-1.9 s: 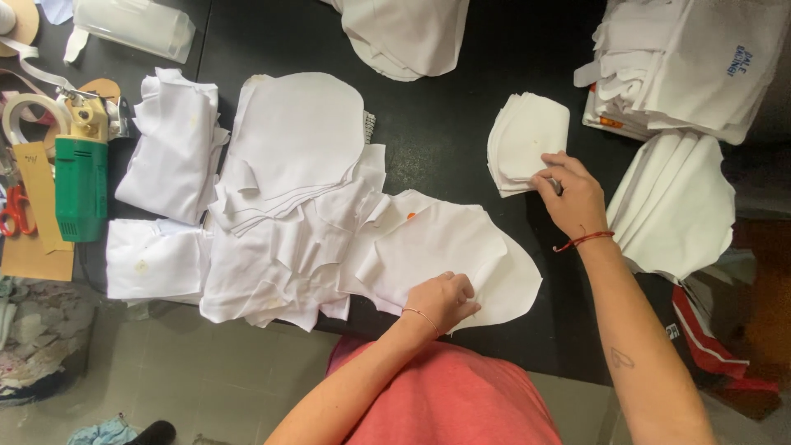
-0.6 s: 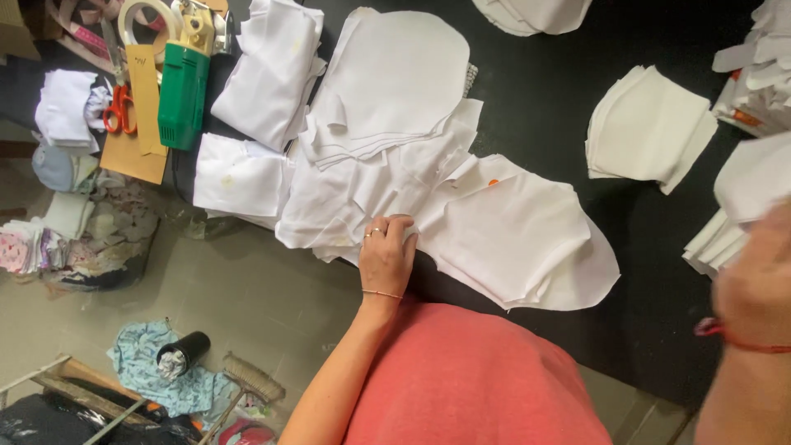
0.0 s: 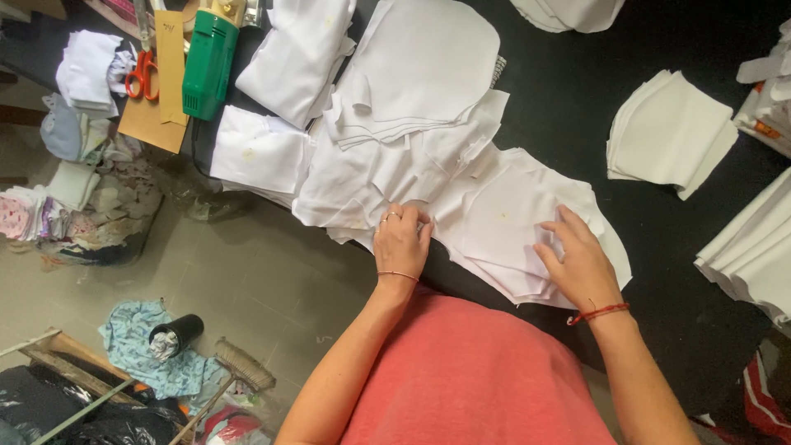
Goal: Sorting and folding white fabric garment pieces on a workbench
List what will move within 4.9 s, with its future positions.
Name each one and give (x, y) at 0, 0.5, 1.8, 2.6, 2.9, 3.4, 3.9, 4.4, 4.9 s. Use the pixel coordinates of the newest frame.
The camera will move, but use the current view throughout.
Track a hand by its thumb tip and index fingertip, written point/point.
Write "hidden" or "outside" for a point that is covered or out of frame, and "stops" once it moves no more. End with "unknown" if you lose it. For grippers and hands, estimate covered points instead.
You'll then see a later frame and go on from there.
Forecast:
long white fabric body panel: (606, 253) (577, 237) outside outside stops
white panel with teddy bear print: (571, 12) (571, 12) (571, 12) outside (619, 179) (546, 221) (537, 223) (556, 212) (581, 208)
left hand: (429, 226)/(420, 222) (555, 300)/(543, 289) (520, 268)/(533, 259) (521, 153)/(536, 156) (543, 118)/(580, 132) (492, 220)/(486, 192) (485, 214)/(488, 175) (472, 152)/(476, 150) (446, 116)/(444, 115)
right hand: (537, 251)/(544, 227) (570, 262)/(587, 247) (744, 215)/outside (640, 40)/(641, 42) (661, 238)/(661, 240) (577, 279)/(579, 283) (559, 295)/(561, 301) (564, 265)/(565, 262) (588, 264)/(591, 253)

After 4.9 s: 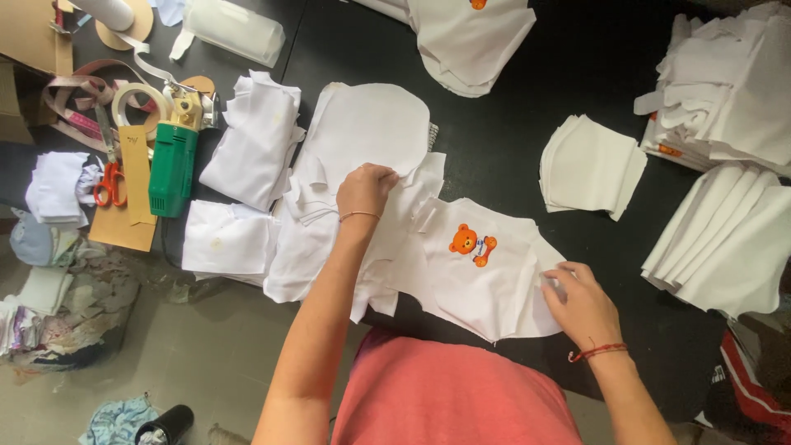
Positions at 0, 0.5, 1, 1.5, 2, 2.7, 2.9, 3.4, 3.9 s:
plain white rounded fabric panel: (373, 130) (373, 129) (364, 131) (371, 132) (441, 211) (500, 273) (500, 267) (487, 271) (494, 267)
left hand: (394, 178)/(393, 177) (392, 176)/(391, 172) (395, 160)/(391, 161) (378, 161)/(378, 161) (474, 272)/(473, 271) (453, 266)/(438, 248) (441, 277)/(443, 254) (437, 303)/(425, 256) (416, 279)/(417, 244)
right hand: (545, 291)/(547, 279) (536, 263)/(542, 262) (520, 228)/(514, 228) (480, 235)/(475, 226) (500, 202)/(474, 208) (542, 280)/(538, 255) (542, 274)/(544, 253) (531, 294)/(537, 270) (604, 217)/(616, 188)

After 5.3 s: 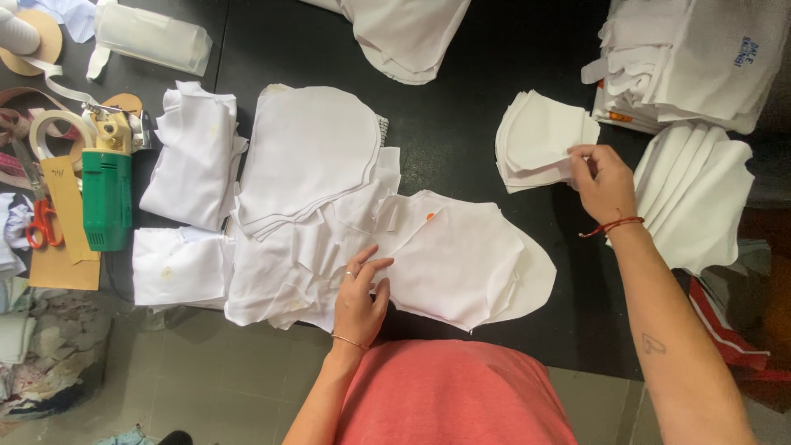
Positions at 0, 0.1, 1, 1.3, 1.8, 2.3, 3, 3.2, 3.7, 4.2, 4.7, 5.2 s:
long white fabric body panel: (534, 274) (534, 274) (534, 274) (534, 274) (534, 274) (534, 274) (505, 274) (517, 269) (758, 267) (715, 208) (690, 220) (690, 220)
small white sleeve piece: (548, 133) (549, 130) (464, 275) (448, 254) (445, 257) (445, 257) hidden hidden hidden hidden hidden hidden
white panel with teddy bear print: (405, 31) (405, 31) (405, 31) (405, 31) (405, 31) (405, 31) (405, 31) (405, 31) (405, 31) (405, 31) (405, 31) outside
left hand: (384, 283)/(392, 264) (382, 283)/(394, 268) (424, 268)/(421, 250) (355, 278)/(352, 267) (361, 282)/(349, 275) (374, 284)/(361, 285) (477, 292)/(453, 264) (493, 290)/(471, 274) (523, 302)/(537, 290) (418, 305)/(422, 289) (410, 279)/(419, 268) (408, 241)/(413, 236)
right hand: (574, 157)/(574, 156) (601, 145)/(597, 140) (490, 272)/(489, 239) (491, 263)/(499, 240) (504, 270)/(513, 264) (463, 279)/(466, 275) (526, 289)/(558, 257) (529, 294)/(578, 260) outside (647, 194)/(676, 164) (433, 44)/(458, 39) outside

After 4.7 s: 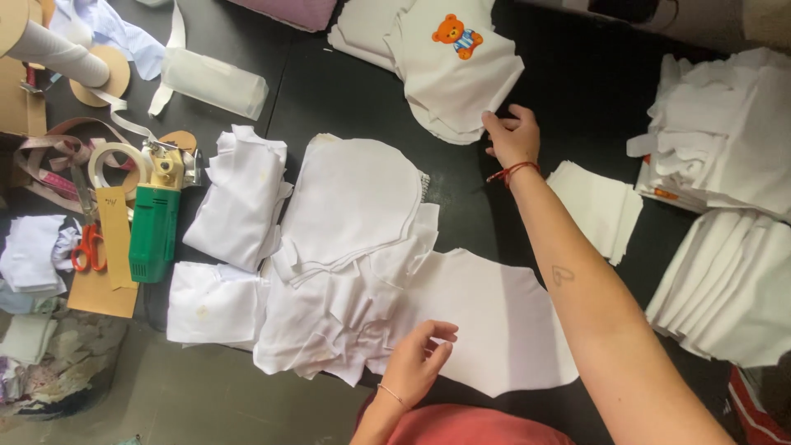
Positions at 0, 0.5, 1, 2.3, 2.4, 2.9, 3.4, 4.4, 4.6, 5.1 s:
white panel with teddy bear print: (460, 72) (461, 45) (504, 327) (489, 321) (491, 320) (490, 322) (490, 322) (490, 322) (490, 322) hidden
plain white rounded fabric panel: (356, 198) (356, 198) (356, 198) (356, 198) (356, 198) (356, 198) (356, 198) (355, 193) (355, 195) (493, 313)
left hand: (446, 345)/(455, 333) (448, 307)/(452, 300) (451, 287)/(479, 289) (427, 296)/(425, 277) (414, 281)/(411, 272) (391, 232)/(388, 236) (398, 241)/(391, 244) (387, 235)/(388, 242) (382, 226)/(379, 230) (509, 398)/(495, 382)
right hand: (486, 112)/(509, 107) (494, 52)/(500, 48) (577, 350)/(569, 343) (506, 376)/(507, 361) (509, 371)/(529, 385) (536, 367)/(547, 361) (535, 367)/(540, 363) (528, 367)/(533, 362) (528, 366)/(531, 362) (523, 306)/(517, 297)

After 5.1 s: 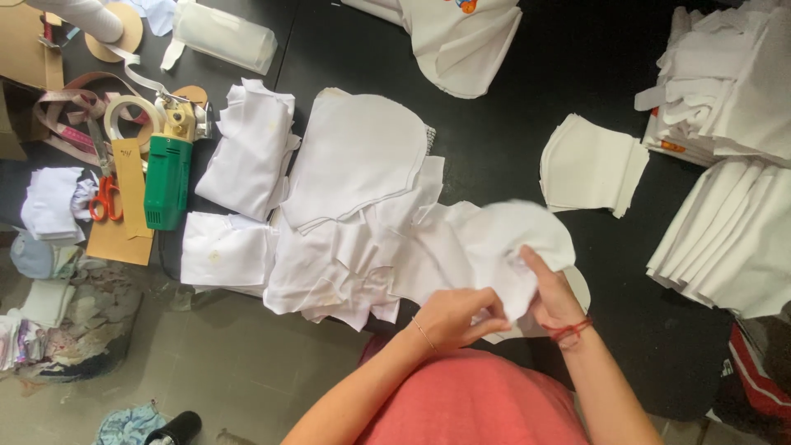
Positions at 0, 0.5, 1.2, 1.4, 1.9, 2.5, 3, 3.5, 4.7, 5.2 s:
long white fabric body panel: (575, 287) (575, 287) (575, 287) (575, 287) (575, 287) (575, 287) (575, 287) (538, 279) (774, 225) (764, 251)
plain white rounded fabric panel: (494, 253) (500, 269) (479, 273) (479, 273) (479, 273) (479, 273) (479, 273) hidden hidden hidden
small white sleeve piece: (592, 166) (592, 166) (592, 166) (592, 166) (593, 157) (585, 274) (494, 272) hidden hidden hidden
left hand: (508, 329)/(495, 316) (438, 255)/(431, 242) (409, 281)/(400, 258) (401, 271)/(398, 249) (407, 272)/(410, 260) (394, 282)/(389, 275) (402, 282)/(393, 281) (502, 296)/(494, 287) (431, 283)/(435, 281) (385, 187)/(390, 189)
right hand: (524, 249)/(518, 244) (529, 306)/(541, 260) (571, 308)/(604, 264) (602, 242)/(612, 207) (619, 183)/(619, 185) (580, 231)/(577, 215) (539, 267)/(538, 247) (554, 297)/(574, 263) (721, 220)/(785, 210) (586, 252)/(590, 232)

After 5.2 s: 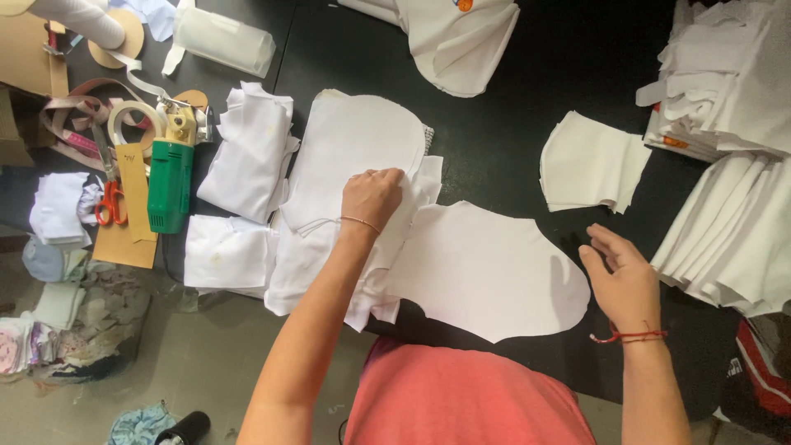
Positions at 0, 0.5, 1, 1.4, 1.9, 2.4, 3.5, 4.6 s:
plain white rounded fabric panel: (361, 148) (365, 150) (446, 220) (501, 256) (477, 270) (482, 276) (475, 318) (475, 318)
white panel with teddy bear print: (460, 43) (460, 43) (460, 43) (460, 43) (460, 43) (460, 43) (501, 156) (490, 269)
left hand: (384, 187)/(389, 189) (380, 173)/(380, 168) (489, 332)/(481, 315) (437, 235)/(432, 210) (421, 276)/(422, 254) (416, 268)/(432, 250) (514, 224)/(513, 216) (455, 241)/(445, 217)
right hand: (585, 251)/(589, 230) (516, 264)/(510, 248) (484, 239)/(489, 226) (551, 281)/(561, 252) (527, 328)/(533, 315) (527, 329)/(547, 318) (521, 171)/(503, 173) (527, 311)/(536, 300)

